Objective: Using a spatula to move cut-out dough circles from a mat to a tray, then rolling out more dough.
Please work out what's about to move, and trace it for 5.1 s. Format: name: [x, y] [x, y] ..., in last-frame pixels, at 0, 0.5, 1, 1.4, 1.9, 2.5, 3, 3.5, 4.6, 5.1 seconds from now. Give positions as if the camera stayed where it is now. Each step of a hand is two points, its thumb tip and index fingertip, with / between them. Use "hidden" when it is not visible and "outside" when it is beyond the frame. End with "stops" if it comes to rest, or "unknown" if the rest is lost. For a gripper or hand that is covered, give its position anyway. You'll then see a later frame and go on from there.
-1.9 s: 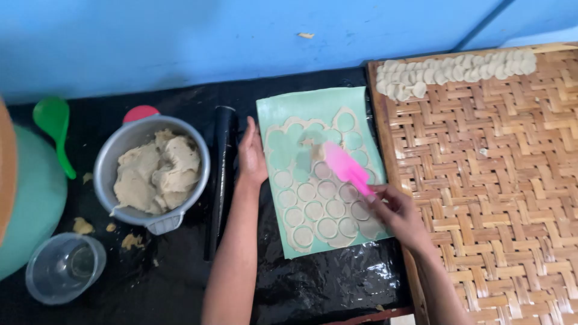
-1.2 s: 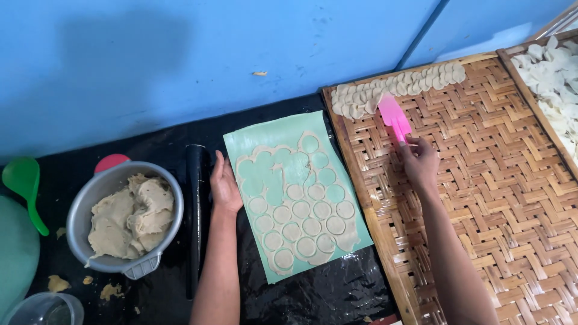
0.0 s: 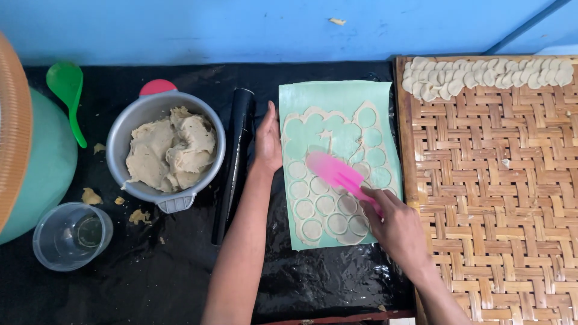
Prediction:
pink spatula: [340, 175] [336, 177] [338, 172] [445, 129] [479, 113] [445, 148] [361, 177] [316, 178] [348, 161] [402, 166]
light green mat: [340, 164] [340, 164] [340, 164] [340, 164] [340, 164] [340, 164] [340, 164] [340, 164] [343, 162] [328, 139]
dough circle: [297, 171] [297, 171] [307, 160] [427, 99] [470, 86] [465, 87] stops
dough circle: [388, 197] [388, 197] [388, 197] [388, 197] [388, 197] [388, 197] [388, 197] [388, 197] hidden [378, 170]
dough circle: [374, 212] [374, 212] [374, 212] [374, 212] [374, 212] [374, 212] hidden hidden hidden [367, 184]
dough circle: [364, 192] [364, 192] [364, 192] [364, 192] [364, 192] [364, 192] hidden hidden hidden [356, 167]
dough circle: [348, 204] [348, 204] [348, 204] [348, 204] [348, 204] [348, 204] [348, 204] hidden [351, 200] [342, 183]
dough circle: [362, 171] [362, 171] [362, 171] [362, 171] [362, 171] [362, 171] [362, 171] [362, 171] hidden [352, 147]
left hand: [269, 103]/[298, 99] [269, 102]/[300, 99] [270, 103]/[301, 101] [271, 104]/[299, 103] [270, 107]/[299, 106] [275, 109]/[301, 107] [264, 121]/[286, 116] [240, 129]/[286, 120] [283, 139]/[293, 123] [279, 130]/[281, 115]
right hand: [363, 205]/[364, 190] [359, 204]/[360, 191] [364, 205]/[360, 195] [448, 166]/[450, 158] [480, 142]/[486, 139] [452, 181]/[459, 169] [383, 209]/[385, 193] [338, 205]/[338, 191] [372, 185]/[352, 188] [412, 207]/[416, 195]

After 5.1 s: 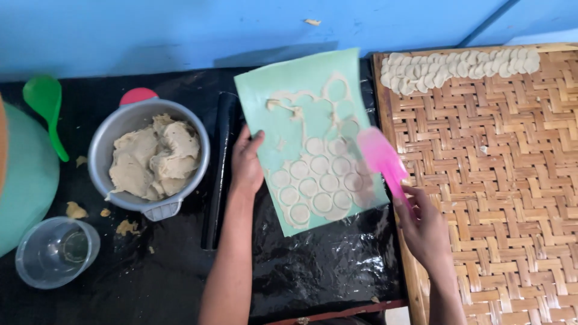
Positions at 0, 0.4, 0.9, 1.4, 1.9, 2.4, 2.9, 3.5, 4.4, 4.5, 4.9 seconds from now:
pink spatula: [386, 162] [398, 167] [381, 161] [349, 105] [380, 144] [397, 175] [391, 174] [379, 172] [462, 115] [463, 107] [470, 109]
light green mat: [312, 140] [307, 142] [305, 143] [311, 145] [315, 150] [299, 131] [297, 131] [299, 132] [326, 115] stops
dough circle: [363, 167] [360, 164] [360, 165] [365, 164] [366, 167] [355, 157] [354, 158] [351, 156] [449, 87] [449, 81] [440, 85]
dough circle: [353, 181] [350, 181] [350, 180] [355, 179] [356, 183] [344, 174] [344, 173] [343, 172] [370, 156] stops
dough circle: [341, 166] [336, 165] [336, 165] [341, 165] [343, 168] [332, 158] [331, 157] [330, 157] [355, 140] stops
dough circle: [329, 182] [325, 182] [325, 182] [330, 181] [332, 185] [320, 175] [318, 175] [318, 174] [342, 157] stops
dough circle: [337, 146] [331, 146] [331, 147] [335, 145] [336, 150] [327, 139] [326, 138] [325, 138] [350, 121] stops
left hand: [262, 134]/[264, 118] [255, 135]/[256, 117] [254, 136]/[257, 120] [260, 135]/[262, 117] [269, 149]/[273, 128] [244, 127]/[258, 115] [241, 128]/[256, 116] [249, 130]/[264, 121] [268, 115]/[290, 107] stops
right hand: [397, 202]/[401, 190] [409, 203]/[416, 192] [400, 188]/[404, 177] [366, 137]/[368, 121] [400, 180]/[400, 162] [413, 209]/[417, 191] [408, 206]/[411, 190] [398, 203]/[400, 190] [462, 147]/[470, 138] [464, 141]/[471, 132] [467, 143]/[475, 129]

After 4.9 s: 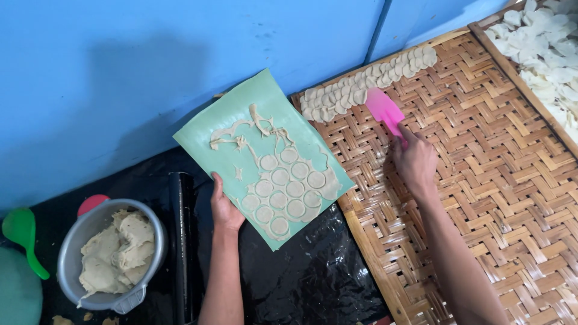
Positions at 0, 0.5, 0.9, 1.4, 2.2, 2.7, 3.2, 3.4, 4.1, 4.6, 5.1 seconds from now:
pink spatula: [387, 110] [348, 172] [350, 186] [345, 184] [347, 180] [345, 182] [345, 181] [346, 181] [353, 171] [392, 106] [397, 106]
dough circle: [316, 180] [314, 180] [315, 182] [314, 181] [315, 181] [316, 182] [316, 180] [314, 180] [328, 164] [371, 88] [364, 95]
right hand: [397, 139]/[400, 125] [375, 200]/[374, 182] [374, 213]/[373, 195] [368, 209]/[367, 192] [371, 205]/[371, 189] [371, 204]/[370, 188] [370, 203]/[369, 189] [374, 202]/[373, 186] [383, 194]/[375, 187] [402, 132]/[407, 123] [408, 142]/[410, 125]

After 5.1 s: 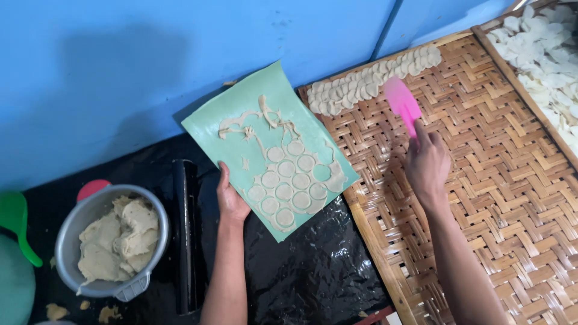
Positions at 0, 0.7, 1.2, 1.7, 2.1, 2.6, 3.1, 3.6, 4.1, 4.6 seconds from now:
pink spatula: [404, 103] [336, 172] [343, 164] [334, 163] [331, 164] [343, 154] [398, 101] [407, 97] [329, 175] [323, 182]
dough circle: [306, 162] [304, 164] [304, 164] [303, 165] [305, 164] [318, 145] [380, 83] [376, 85] stops
right hand: [412, 139]/[415, 123] [362, 198]/[359, 181] [365, 193]/[365, 177] [359, 183]/[356, 168] [360, 180]/[357, 169] [368, 178]/[360, 169] [406, 130]/[410, 122] [417, 128]/[421, 114] [358, 197]/[354, 180] [352, 202]/[348, 187]

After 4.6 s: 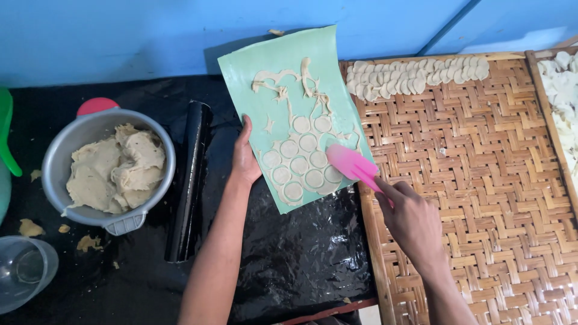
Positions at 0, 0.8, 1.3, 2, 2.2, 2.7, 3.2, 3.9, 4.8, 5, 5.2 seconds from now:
pink spatula: [354, 166] [356, 167] [349, 168] [349, 168] [360, 170] [452, 116] [460, 109] [363, 143] [368, 142] [365, 149] [365, 141]
dough circle: [318, 159] [318, 158] [316, 159] [319, 154] [336, 152] [439, 89] [433, 86] stops
right hand: [379, 194]/[378, 178] [379, 197]/[381, 181] [372, 195]/[373, 181] [377, 195]/[369, 188] [388, 199]/[379, 189] [453, 148]/[457, 139] [460, 139]/[468, 128] [380, 176]/[381, 159] [385, 178]/[387, 162] [382, 181]/[384, 166] [381, 173]/[383, 158]

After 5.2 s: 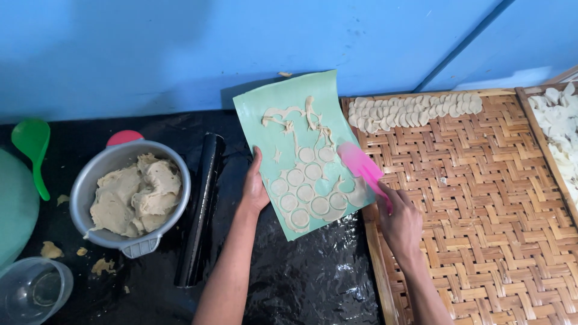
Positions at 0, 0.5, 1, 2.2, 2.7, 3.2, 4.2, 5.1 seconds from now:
pink spatula: [363, 167] [359, 178] [352, 179] [353, 169] [395, 158] [450, 134] [359, 177] [354, 180]
dough circle: [327, 154] [327, 155] [327, 157] [330, 154] [380, 135] [441, 112] [434, 115] [434, 115]
right hand: [379, 197]/[380, 183] [377, 207]/[379, 192] [371, 210]/[371, 195] [371, 196]/[372, 183] [406, 193]/[405, 182] [450, 162]/[454, 156] [379, 210]/[381, 195] [372, 213]/[373, 198]

